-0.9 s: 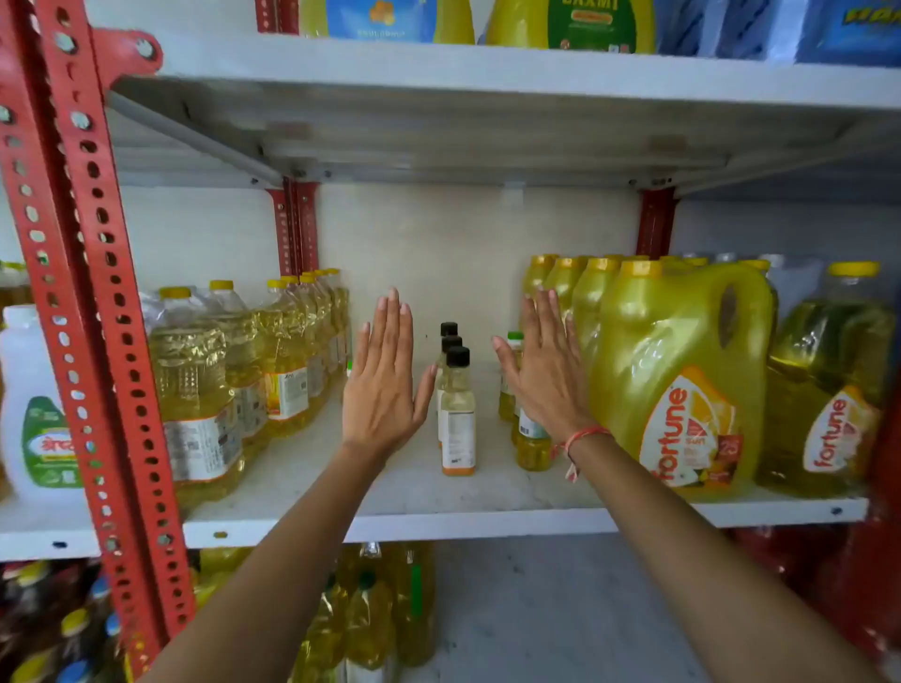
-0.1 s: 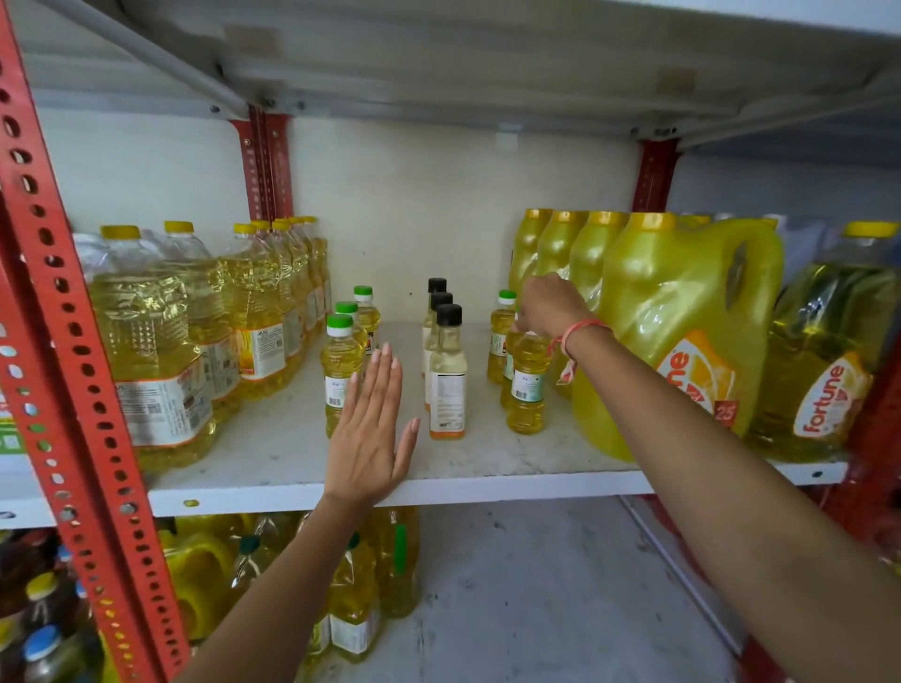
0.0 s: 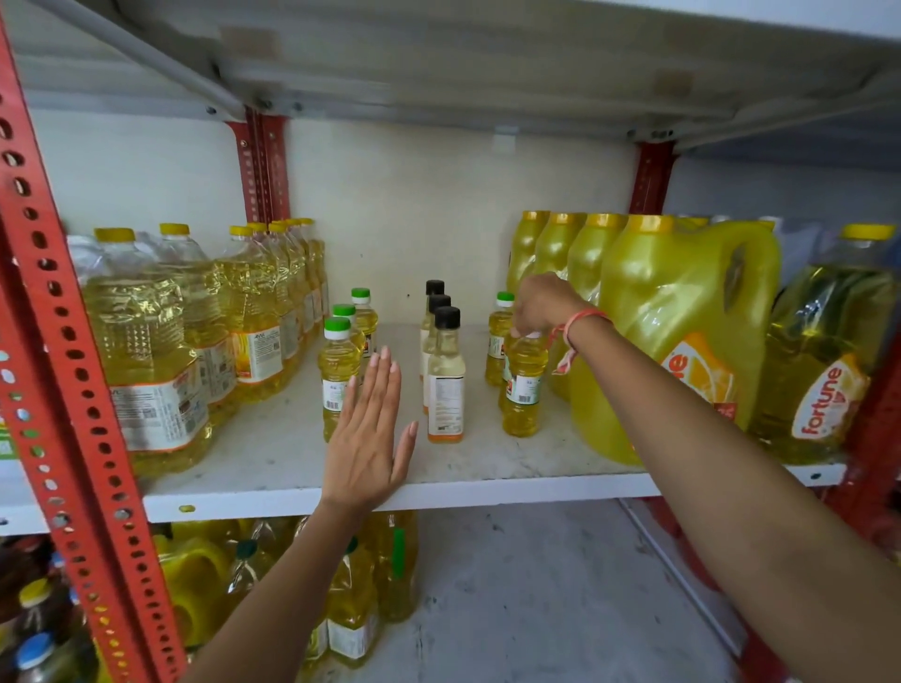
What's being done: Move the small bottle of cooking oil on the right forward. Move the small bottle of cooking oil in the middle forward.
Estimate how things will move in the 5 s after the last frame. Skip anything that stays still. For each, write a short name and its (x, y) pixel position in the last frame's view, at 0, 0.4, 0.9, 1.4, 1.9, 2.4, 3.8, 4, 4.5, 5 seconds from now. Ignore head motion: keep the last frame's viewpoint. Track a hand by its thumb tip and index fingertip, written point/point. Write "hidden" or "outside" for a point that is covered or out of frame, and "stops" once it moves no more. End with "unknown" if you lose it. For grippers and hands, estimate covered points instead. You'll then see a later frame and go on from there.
small green-capped oil bottle: (524, 384) (520, 384) (533, 393) (553, 414) (543, 418) stops
small black-capped oil bottle: (445, 379) (445, 379) (445, 379) (445, 379) (445, 379) (443, 380) (448, 404) (450, 407) stops
left hand: (414, 410)/(392, 360) (414, 410)/(393, 360) (413, 409)/(393, 361) (412, 412)/(391, 366) (388, 430)/(364, 378) (373, 434)/(350, 377) (370, 435)/(349, 380) (370, 434)/(349, 379) (371, 434)/(350, 381) (288, 425)/(262, 375)
right hand: (518, 337)/(525, 317) (510, 337)/(532, 325) (536, 351)/(539, 333) (558, 361)/(553, 345) (510, 344)/(533, 321) (424, 322)/(443, 309) (442, 351)/(437, 336) (443, 354)/(438, 338) (444, 355)/(437, 341) (346, 309)/(368, 306)

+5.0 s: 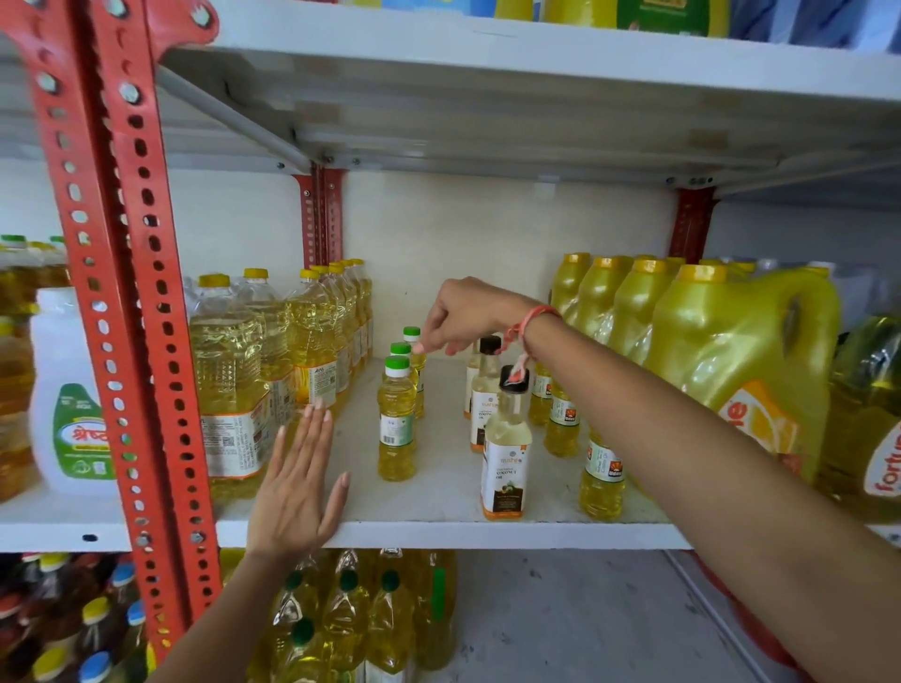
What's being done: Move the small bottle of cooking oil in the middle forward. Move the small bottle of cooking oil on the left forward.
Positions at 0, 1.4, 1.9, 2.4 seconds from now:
small green-capped oil bottle: (397, 420) (391, 431) (390, 447) (387, 449)
right hand: (410, 350)/(427, 347) (384, 391)/(389, 375) (384, 400)/(387, 385) (366, 392)/(379, 378)

